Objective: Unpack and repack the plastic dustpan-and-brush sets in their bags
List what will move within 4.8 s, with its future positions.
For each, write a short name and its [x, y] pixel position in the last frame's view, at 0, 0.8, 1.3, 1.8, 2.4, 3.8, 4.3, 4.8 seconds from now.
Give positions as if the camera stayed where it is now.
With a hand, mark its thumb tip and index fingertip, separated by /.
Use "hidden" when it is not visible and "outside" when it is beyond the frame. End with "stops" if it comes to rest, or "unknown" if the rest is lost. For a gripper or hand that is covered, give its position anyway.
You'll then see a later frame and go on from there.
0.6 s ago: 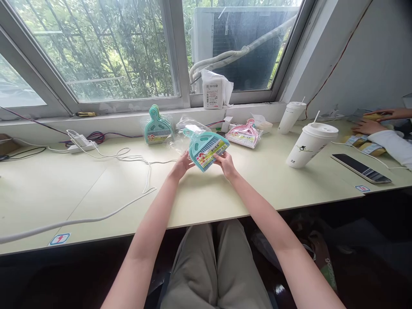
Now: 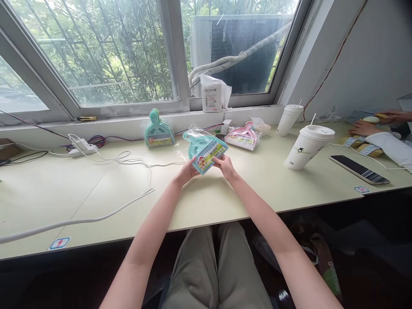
teal dustpan-and-brush set: [206, 151] [209, 149] [208, 147] [208, 146] [207, 147] [203, 147] [193, 157] [204, 148]
clear plastic bag: [196, 143] [198, 145] [201, 142] [201, 142] [201, 144] [200, 145] [191, 157] [203, 148]
left hand: [197, 156]/[204, 158] [204, 158]/[194, 149] [204, 158]/[183, 148] [204, 159]/[185, 146] [199, 163]/[203, 154] [200, 159]/[201, 154] [203, 161]/[205, 162] [191, 150]/[192, 149]
right hand: [211, 157]/[213, 155] [213, 156]/[216, 155] [213, 155]/[216, 153] [213, 155]/[216, 153] [213, 156]/[216, 154] [206, 158]/[208, 155] [200, 165]/[201, 161] [210, 155]/[212, 153]

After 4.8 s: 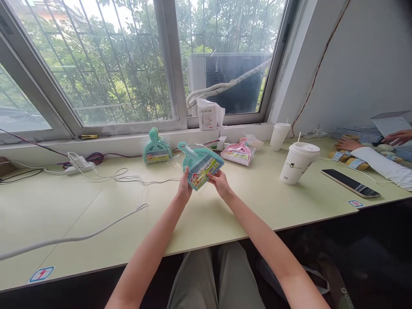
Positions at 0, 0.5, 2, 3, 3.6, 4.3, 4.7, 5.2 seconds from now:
clear plastic bag: [200, 165] [204, 165] [208, 162] [205, 165] [206, 165] [193, 169] [200, 172] [204, 172]
left hand: [189, 167]/[190, 166] [189, 167]/[198, 165] [201, 172]/[200, 167] [200, 176]/[197, 168] [200, 176]/[196, 167] [186, 176]/[185, 171] [193, 179]/[193, 176] [194, 174]/[196, 172]
right hand: [207, 172]/[210, 169] [210, 171]/[212, 167] [214, 169]/[215, 166] [212, 170]/[213, 167] [214, 170]/[214, 168] [215, 176]/[211, 167] [215, 171]/[215, 172] [215, 174]/[218, 168]

